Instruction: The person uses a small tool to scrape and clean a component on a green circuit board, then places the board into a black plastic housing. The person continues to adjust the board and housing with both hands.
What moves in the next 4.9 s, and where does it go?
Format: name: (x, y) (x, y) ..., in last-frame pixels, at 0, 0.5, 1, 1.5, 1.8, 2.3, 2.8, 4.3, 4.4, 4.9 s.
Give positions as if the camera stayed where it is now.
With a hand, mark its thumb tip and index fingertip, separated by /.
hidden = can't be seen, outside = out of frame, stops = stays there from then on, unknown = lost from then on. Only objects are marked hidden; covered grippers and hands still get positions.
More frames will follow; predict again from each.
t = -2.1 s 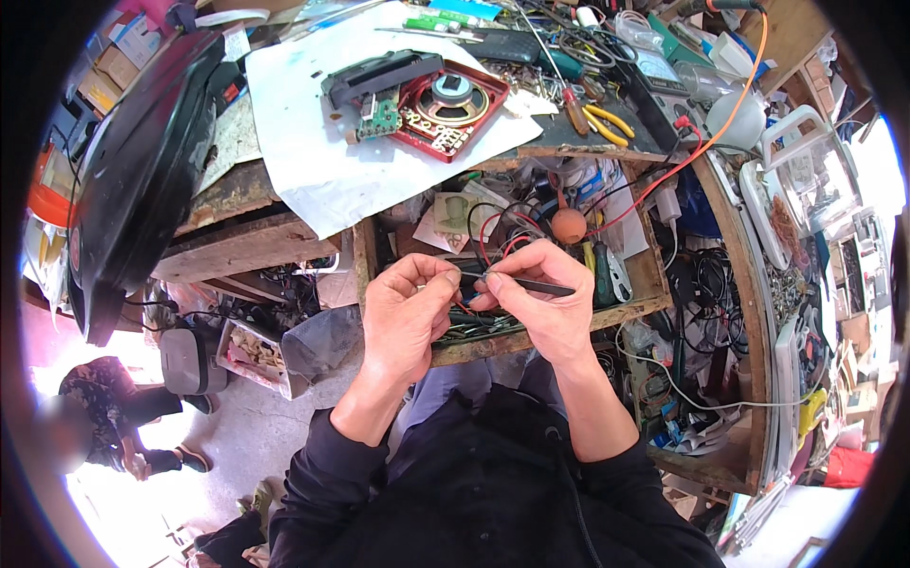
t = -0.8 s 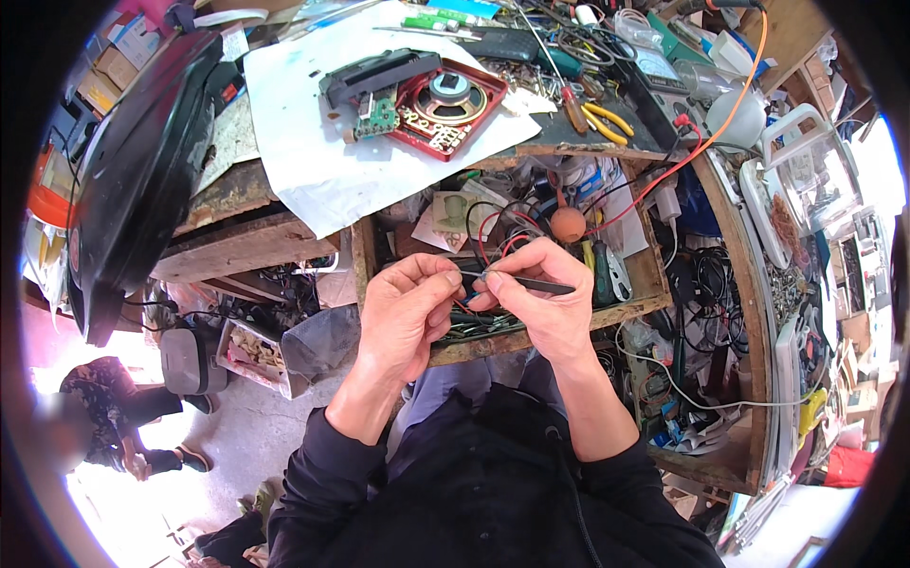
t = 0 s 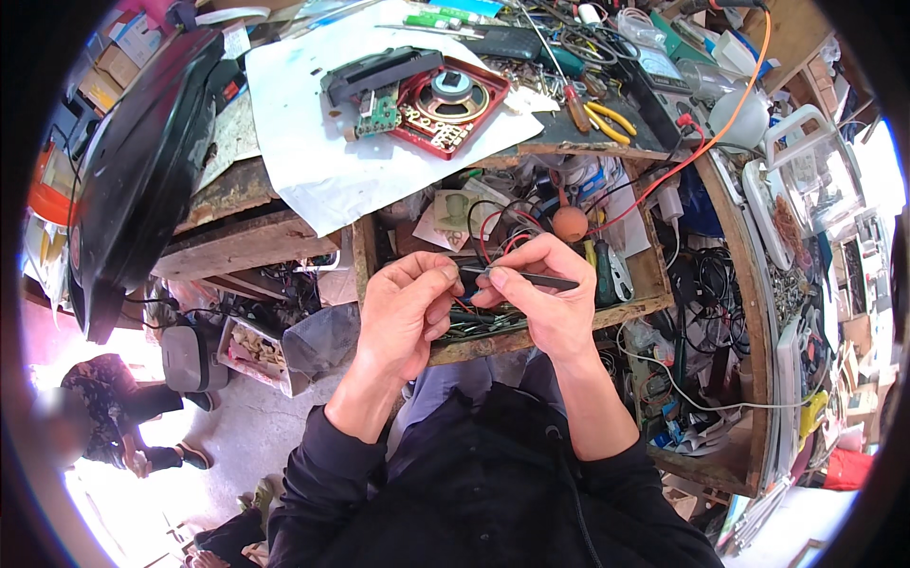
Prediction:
black metal tweezers: (530, 278) (524, 282) (524, 284) (522, 283) (523, 284) (522, 276) (535, 257) (503, 238) stops
right hand: (499, 274)/(501, 266) (490, 283)/(490, 266) (491, 284)/(492, 268) (491, 283)/(493, 268) (490, 283)/(494, 271) (494, 274)/(501, 255) (510, 261)/(520, 237) (472, 247)/(476, 239) stops

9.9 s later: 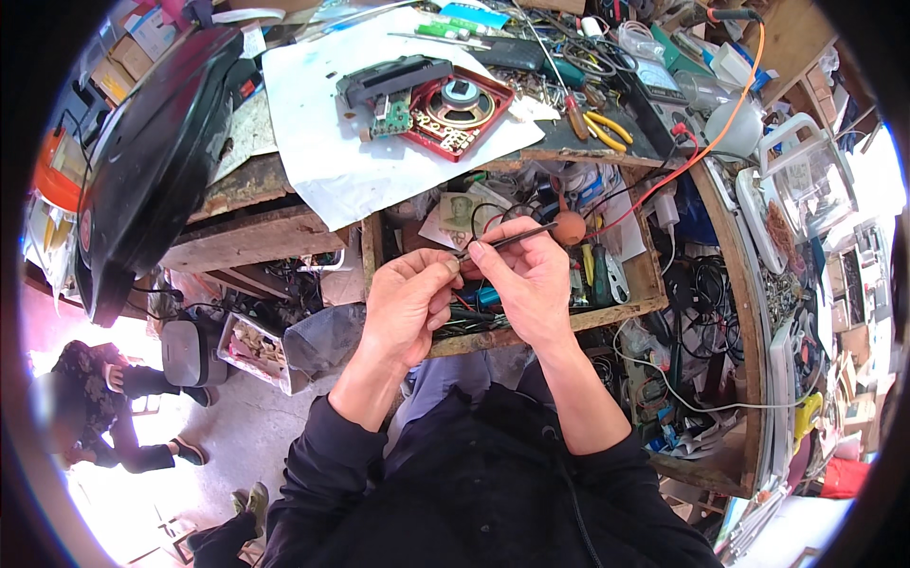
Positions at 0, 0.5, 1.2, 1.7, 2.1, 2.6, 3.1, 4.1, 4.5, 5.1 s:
black metal tweezers: (510, 239) (510, 239) (510, 239) (510, 240) (515, 240) (519, 240) (485, 270) (507, 262) stops
small white and metal component: hidden hidden (456, 257) (456, 258) (455, 256) (453, 255) (434, 282) (450, 247) stops
right hand: (477, 247)/(483, 242) (476, 248)/(482, 243) (474, 251)/(481, 242) (475, 252)/(480, 244) (481, 249)/(486, 238) (483, 247)/(489, 235) (454, 282)/(452, 266) (474, 264)/(476, 252) stops

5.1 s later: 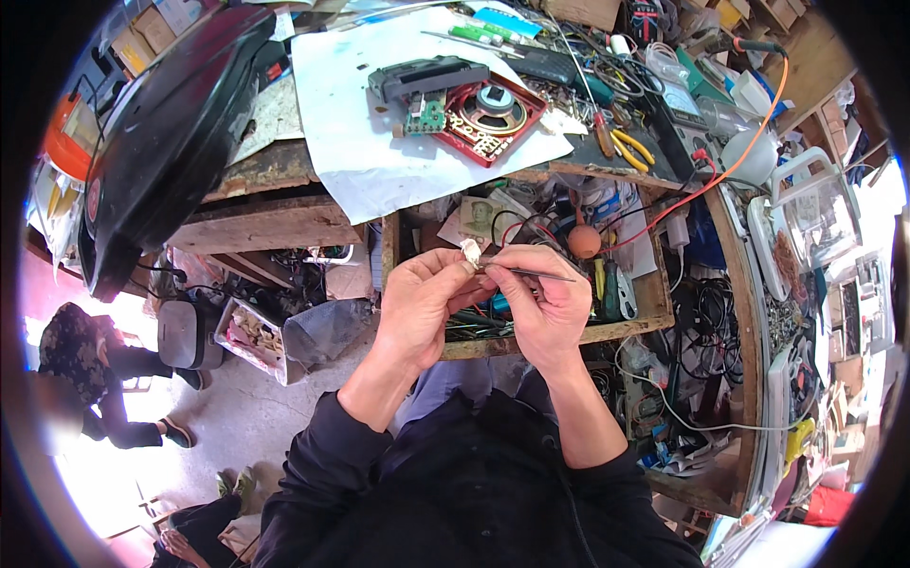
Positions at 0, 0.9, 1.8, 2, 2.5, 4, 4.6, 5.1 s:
black metal tweezers: (529, 273) (540, 262) (540, 256) stops
small white and metal component: (471, 254) (480, 250) (478, 254) (478, 254) (479, 255) (487, 268) stops
right hand: (495, 273)/(497, 262) (506, 261)/(506, 254) (508, 261)/(509, 250) (509, 262)/(510, 250) (512, 259)/(511, 250) (518, 248)/(519, 244) (512, 256)/(514, 251) (514, 255)/(516, 250)

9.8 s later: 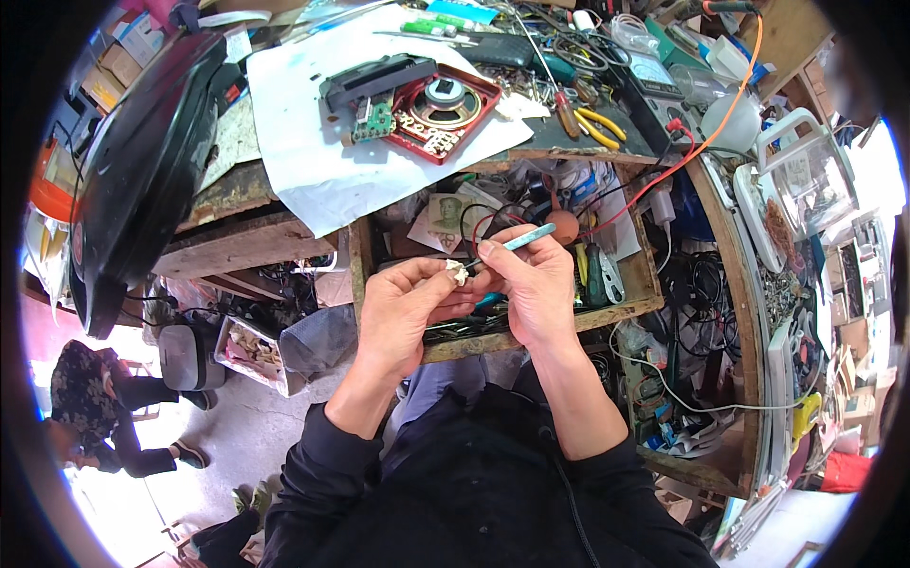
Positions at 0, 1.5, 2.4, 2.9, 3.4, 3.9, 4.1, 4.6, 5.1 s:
right hand: (488, 245)/(492, 240) (485, 255)/(490, 247) (481, 265)/(487, 252) stops

